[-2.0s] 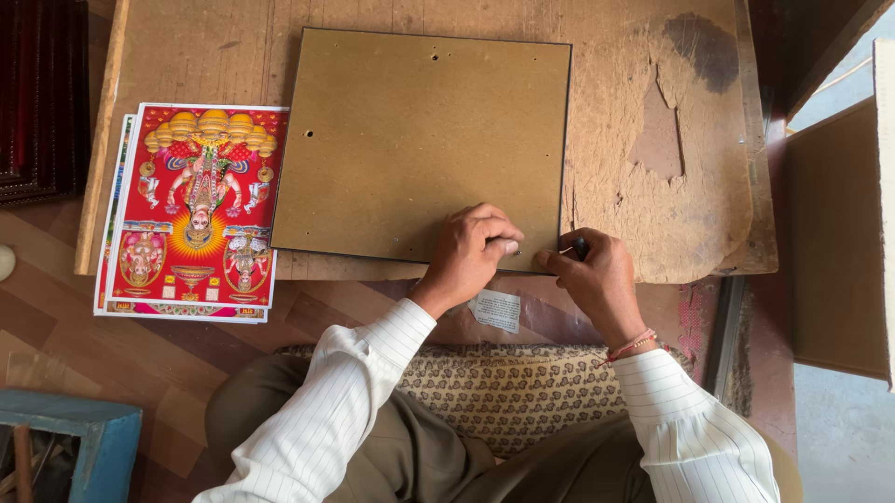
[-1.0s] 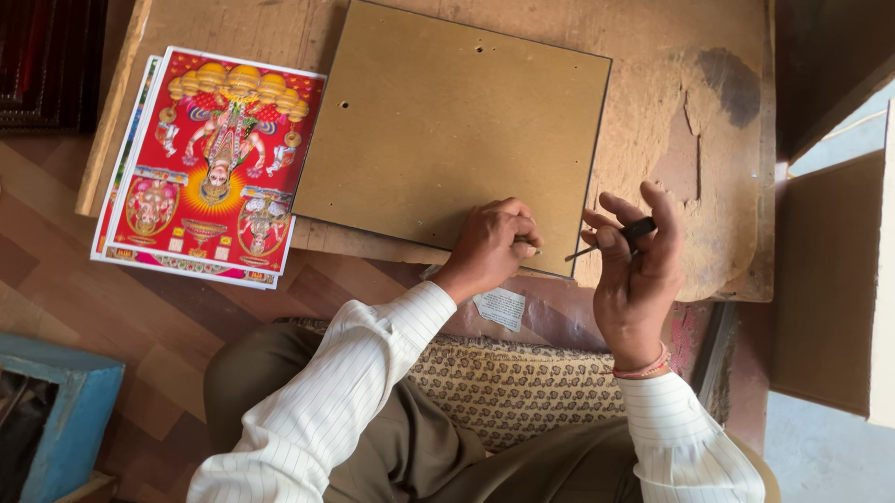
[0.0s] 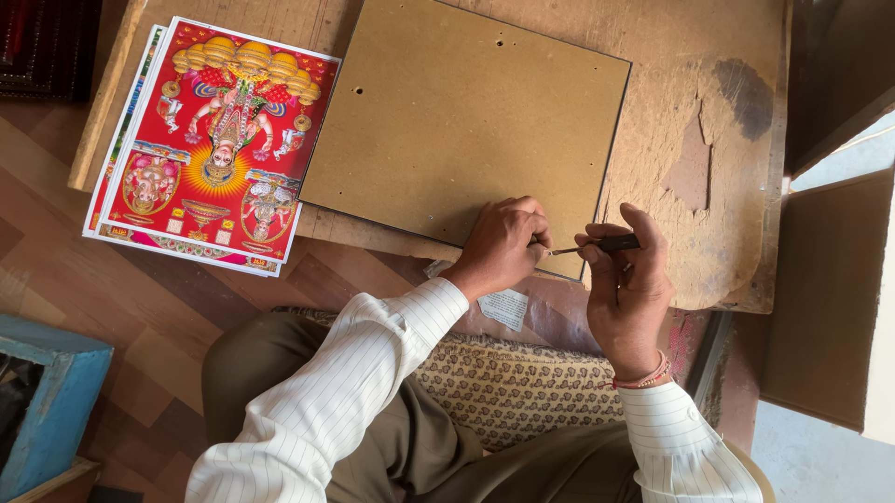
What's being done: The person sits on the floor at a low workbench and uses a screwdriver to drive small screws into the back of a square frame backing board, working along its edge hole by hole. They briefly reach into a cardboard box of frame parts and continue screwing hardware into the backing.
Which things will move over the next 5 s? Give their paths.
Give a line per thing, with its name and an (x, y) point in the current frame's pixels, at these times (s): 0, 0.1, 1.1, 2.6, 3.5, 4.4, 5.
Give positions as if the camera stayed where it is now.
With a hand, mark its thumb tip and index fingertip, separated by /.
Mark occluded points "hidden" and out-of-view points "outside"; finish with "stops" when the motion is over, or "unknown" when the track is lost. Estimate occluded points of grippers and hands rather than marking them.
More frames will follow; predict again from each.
right hand: (595, 247)/(626, 210) (594, 247)/(625, 210) (588, 247)/(625, 205) (591, 245)/(624, 226) (586, 243)/(614, 223) (586, 240)/(607, 243) (593, 244)/(624, 218)

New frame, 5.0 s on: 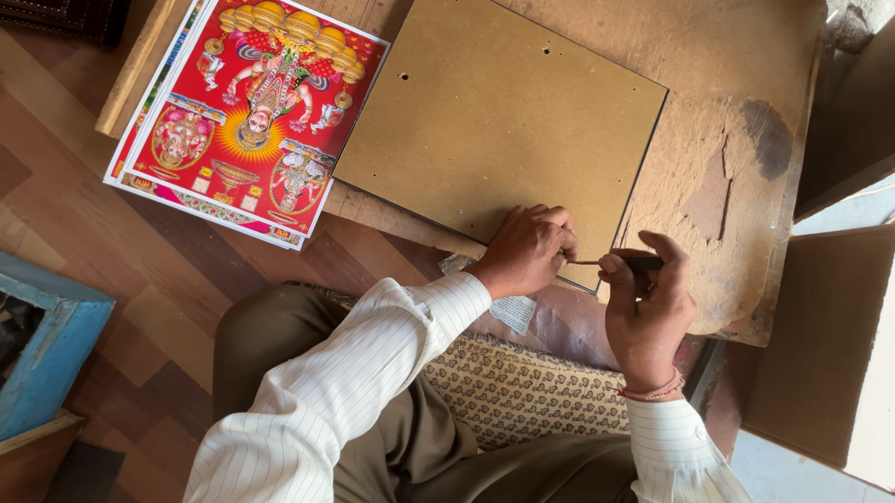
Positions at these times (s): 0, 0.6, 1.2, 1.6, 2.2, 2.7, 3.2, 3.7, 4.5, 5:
left hand: (559, 259)/(565, 264) (559, 258)/(566, 263) (558, 258)/(567, 263) (586, 271)/(581, 262) (597, 263)/(594, 255) stops
right hand: (608, 259)/(642, 238) (612, 262)/(642, 243) (607, 255)/(638, 254) (600, 248)/(638, 251) (619, 245)/(645, 250) (618, 247)/(638, 222) (616, 251)/(633, 220) (614, 251)/(624, 245) (625, 251)/(640, 216) (622, 254)/(628, 221)

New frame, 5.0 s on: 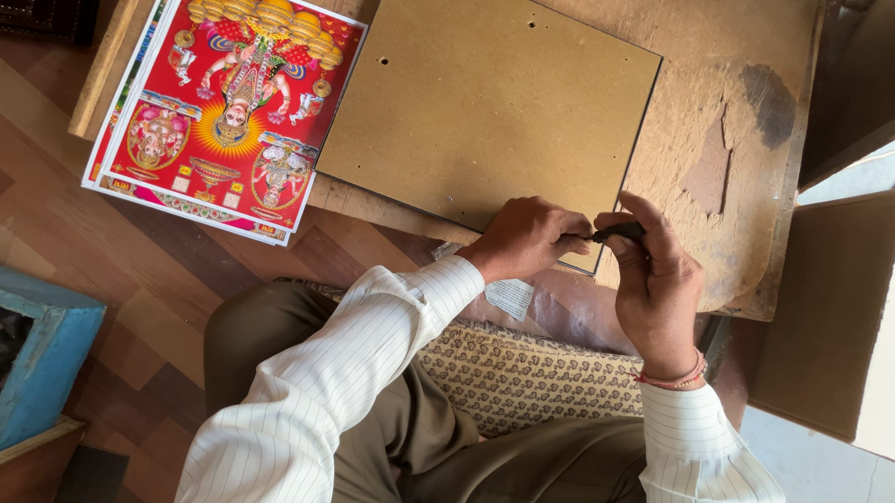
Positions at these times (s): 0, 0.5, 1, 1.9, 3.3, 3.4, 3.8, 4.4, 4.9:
brown frame backing board: (491, 113) (491, 113) (491, 113) (491, 113) (491, 113) (491, 113) (491, 113) (547, 118) (565, 107)
black-handled screwdriver: (613, 233) (627, 231) (616, 231) (624, 234) (626, 236) (625, 235) (626, 260) (704, 246) (518, 291)
left hand: (590, 247)/(586, 237) (589, 248)/(590, 237) (590, 246)/(585, 237) (589, 248)/(589, 237) (587, 248)/(581, 239) (584, 246)/(578, 237) (509, 225)/(516, 206) (439, 196)/(413, 137) (486, 223)/(457, 138)
right hand: (619, 234)/(623, 199) (610, 227)/(629, 225) (620, 229)/(633, 195) (612, 228)/(628, 228) (610, 227)/(631, 230) (607, 228)/(628, 231) (617, 250)/(611, 248) (680, 233)/(686, 221) (505, 290)/(502, 279)

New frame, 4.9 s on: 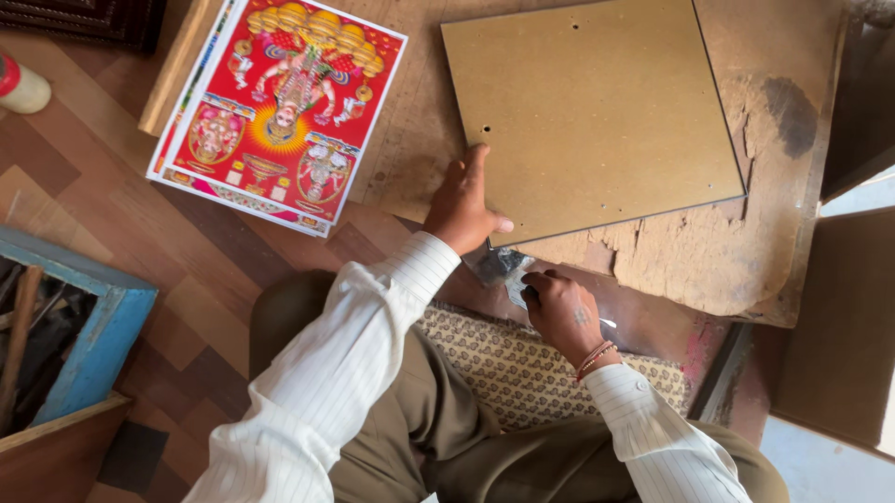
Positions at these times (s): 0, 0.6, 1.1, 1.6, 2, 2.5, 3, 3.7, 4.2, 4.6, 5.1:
black-handled screwdriver: (538, 293) (525, 290) (524, 288) (509, 285) (527, 271) hidden hidden hidden (538, 292) (524, 286) (511, 286)
left hand: (509, 226)/(484, 143) (526, 226)/(518, 227) (536, 218)/(526, 221) (521, 194)/(513, 197) (522, 192)/(513, 194) (481, 300)/(486, 300) (488, 259)/(493, 247) (509, 243)/(509, 251) (490, 253)/(489, 252) (492, 252)/(491, 253) (498, 245)/(496, 249)
right hand: (525, 292)/(523, 281) (512, 290)/(504, 281) (513, 289)/(508, 278) (500, 289)/(503, 283) (511, 264)/(525, 259) (560, 274)/(542, 257) (528, 254)/(527, 249) (541, 245)/(541, 238) (528, 286)/(539, 280) (515, 277)/(512, 270) (504, 287)/(504, 280)

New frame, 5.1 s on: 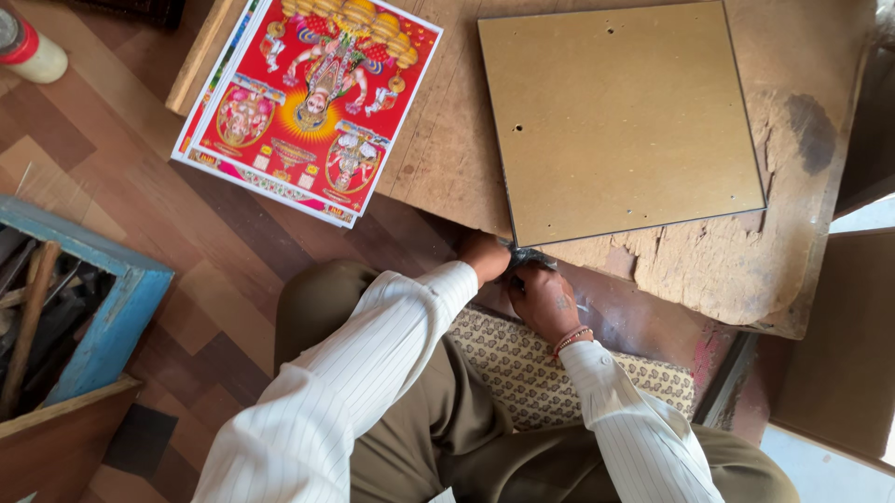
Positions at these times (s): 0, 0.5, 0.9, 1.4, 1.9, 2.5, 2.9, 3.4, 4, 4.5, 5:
black-handled screwdriver: (520, 285) (601, 251) (585, 246) (560, 265) (559, 261) (566, 243) (595, 241) (592, 255) (581, 251) (540, 242) (600, 228)
left hand: (508, 244)/(505, 248) (540, 228)/(543, 216) (554, 233)/(561, 227) (530, 222)/(532, 221) (522, 221)/(528, 223) (528, 219)/(534, 223) (535, 220)/(542, 223) (533, 217)/(537, 222) (530, 225)/(531, 229) (508, 224)/(508, 219) (520, 223)/(514, 217)
right hand: (513, 285)/(513, 279) (575, 247)/(571, 244) (571, 237)/(561, 243) (547, 255)/(553, 239) (545, 251)/(548, 238) (557, 233)/(556, 229) (569, 234)/(570, 224) (562, 244)/(564, 235) (557, 243)/(557, 236) (525, 237)/(528, 229) (598, 223)/(607, 201)

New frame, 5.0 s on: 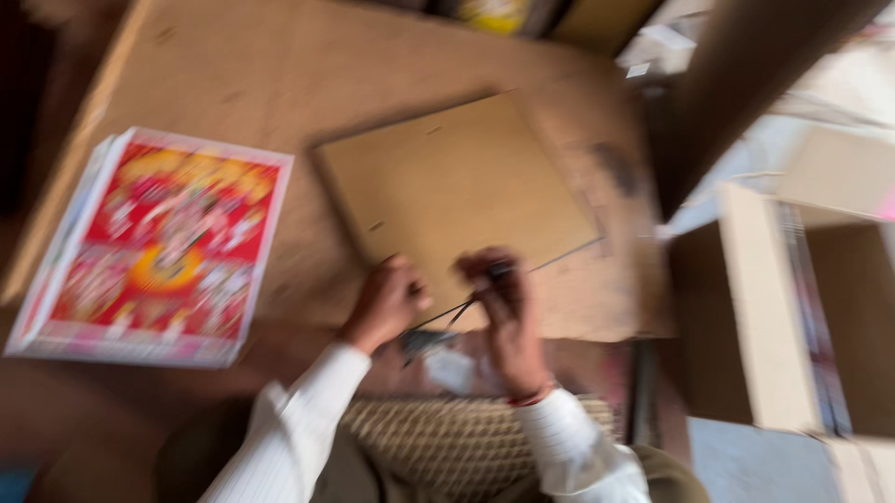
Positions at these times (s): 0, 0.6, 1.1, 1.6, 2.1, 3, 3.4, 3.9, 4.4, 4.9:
black-handled screwdriver: (482, 288) (475, 287) (475, 282) (474, 283) (466, 287) (452, 268) (454, 267) (455, 268) (464, 273) (463, 271)
left hand: (423, 299)/(415, 295) (436, 291)/(430, 295) (433, 293)/(435, 297) (433, 296)/(436, 301) (433, 294)/(436, 297) (451, 294)/(448, 287) (451, 292)/(450, 284) (453, 293)/(452, 285) (455, 297)/(454, 288) (459, 297)/(453, 290)
right hand: (480, 284)/(481, 263) (474, 290)/(491, 247) (477, 289)/(495, 240) (474, 288)/(491, 241) (471, 293)/(482, 246) (452, 276)/(457, 237) (452, 275)/(459, 237) (454, 277)/(460, 241) (454, 278)/(470, 256) (456, 275)/(462, 250)

